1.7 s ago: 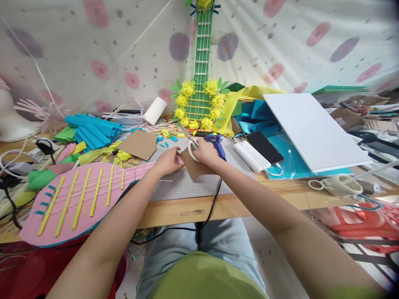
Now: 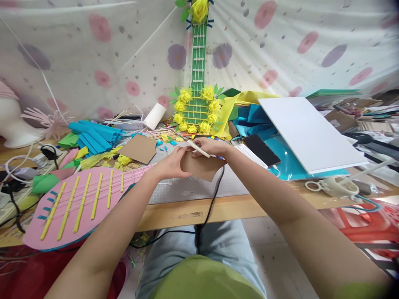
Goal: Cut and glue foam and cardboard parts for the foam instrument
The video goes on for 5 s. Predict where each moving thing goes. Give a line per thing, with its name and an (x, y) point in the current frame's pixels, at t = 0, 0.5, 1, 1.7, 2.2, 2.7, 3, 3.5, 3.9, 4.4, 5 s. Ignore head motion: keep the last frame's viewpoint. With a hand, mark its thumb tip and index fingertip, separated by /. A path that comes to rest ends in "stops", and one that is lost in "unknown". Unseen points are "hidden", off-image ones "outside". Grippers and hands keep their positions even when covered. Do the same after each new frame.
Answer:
white-handled scissors: (194, 146) (216, 121) (186, 160) (184, 157) (185, 158) (185, 159) (184, 158) (184, 157) (185, 154) stops
brown cardboard piece: (202, 165) (167, 139) (162, 135) (170, 138) (171, 142) (171, 141) (170, 142) (169, 140) (172, 141) (171, 144) (170, 149)
left hand: (190, 174)/(192, 149) (169, 154)/(152, 137) (166, 149)/(146, 137) (173, 152)/(155, 140) (159, 145)/(156, 142) (158, 147)/(157, 144) (158, 147)/(157, 144) (157, 146)/(156, 144) (162, 146)/(161, 144) stops
right hand: (193, 157)/(191, 153) (203, 127)/(206, 126) (178, 165)/(183, 167) (177, 164)/(185, 166) (178, 164)/(186, 167) (178, 164)/(187, 167) (177, 163)/(186, 168) (176, 162)/(187, 166) (180, 158)/(188, 164) (179, 159)/(190, 163) (181, 156)/(189, 163)

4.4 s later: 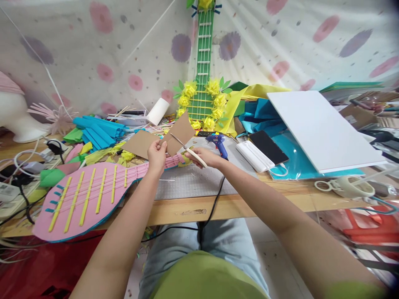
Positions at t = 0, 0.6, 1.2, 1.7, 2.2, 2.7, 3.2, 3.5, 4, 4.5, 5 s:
white-handled scissors: (189, 150) (190, 150) (189, 136) (214, 118) (227, 124) (200, 146) (199, 147) (200, 146) (199, 146) (200, 144) (230, 130)
brown cardboard piece: (175, 140) (174, 145) (171, 135) (167, 141) (175, 143) (175, 147) (174, 150) (175, 149) (174, 150) (173, 150) (164, 145)
brown cardboard offcut: hidden (186, 130) (192, 135) (196, 139) stops
left hand: (166, 142)/(165, 140) (168, 142)/(167, 140) (167, 132)/(164, 129) (172, 139)/(166, 135) (180, 139)/(176, 137) (180, 145)/(179, 142) (181, 147)/(181, 144) (181, 147)/(181, 144) (180, 149)/(181, 146) (177, 146)/(179, 144) (168, 139)/(167, 140)
right hand: (183, 155)/(193, 160) (185, 153)/(192, 160) (182, 137)/(191, 144) (208, 123)/(213, 125) (223, 132)/(230, 130) (196, 154)/(200, 146) (196, 153)/(202, 147) (197, 152)/(204, 147) (196, 153)/(205, 148) (194, 151)/(201, 147) (229, 133)/(234, 130)

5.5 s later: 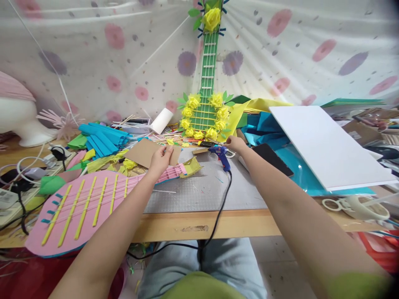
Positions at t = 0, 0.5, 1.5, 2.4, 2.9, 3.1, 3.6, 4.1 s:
brown cardboard piece: (174, 154) (190, 160) stops
pink foam guitar: (89, 204) (92, 202) (104, 194) (109, 190) stops
left hand: (172, 146)/(173, 150) (189, 150)/(189, 147) (186, 178)/(181, 156) (186, 178)/(181, 157) stops
right hand: (225, 145)/(228, 142) (192, 156)/(194, 155) (194, 162)/(196, 159) (196, 162)/(196, 160) (196, 162)/(198, 160) (197, 162)/(199, 160) (196, 163)/(199, 162) (198, 160)/(201, 161)

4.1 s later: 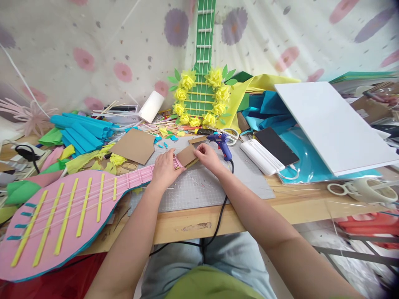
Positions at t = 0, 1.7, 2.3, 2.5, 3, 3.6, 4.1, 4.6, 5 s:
brown cardboard piece: (186, 155) (196, 160) stops
yellow-covered cardboard headstock: hidden (201, 161) (188, 157) (187, 158) (185, 161) (181, 153) stops
thin stick with blue foam tip: hidden hidden hidden hidden (160, 144) (191, 131) (199, 152) (198, 153) (194, 156)
left hand: (184, 169)/(175, 150) (202, 170)/(198, 146) (193, 166)/(185, 145) (191, 169)/(185, 149) (189, 169)/(186, 151) (188, 160)/(180, 150) (189, 158)/(188, 156) stops
right hand: (195, 151)/(199, 152) (207, 135)/(201, 145) (200, 141)/(199, 144) (182, 138)/(180, 138) (171, 145)/(167, 148) (191, 132)/(192, 135) (202, 158)/(199, 160) (200, 160)/(198, 161) (196, 161)/(195, 164)

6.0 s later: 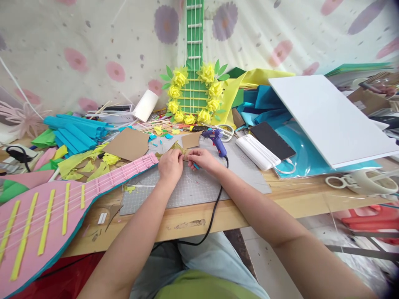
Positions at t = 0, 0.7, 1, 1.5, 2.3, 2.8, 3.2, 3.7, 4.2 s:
thin stick with blue foam tip: (195, 165) (194, 162) (195, 163) (196, 162) (187, 155) (187, 155) (194, 162) (186, 160) (186, 160)

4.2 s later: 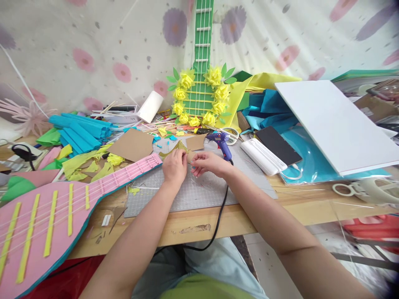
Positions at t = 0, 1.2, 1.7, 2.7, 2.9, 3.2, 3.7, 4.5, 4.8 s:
thin stick with blue foam tip: (192, 163) (190, 154) (191, 154) (192, 157) (189, 154) (185, 149) (186, 151) stops
thin stick with blue foam tip: hidden hidden hidden (167, 137) (171, 130) (193, 139) (189, 156) stops
right hand: (189, 165)/(193, 165) (190, 156)/(194, 155) (191, 157)/(191, 158) (178, 144)/(175, 145) (176, 133)/(171, 131) (191, 139)/(192, 142) (189, 157)/(189, 160) stops

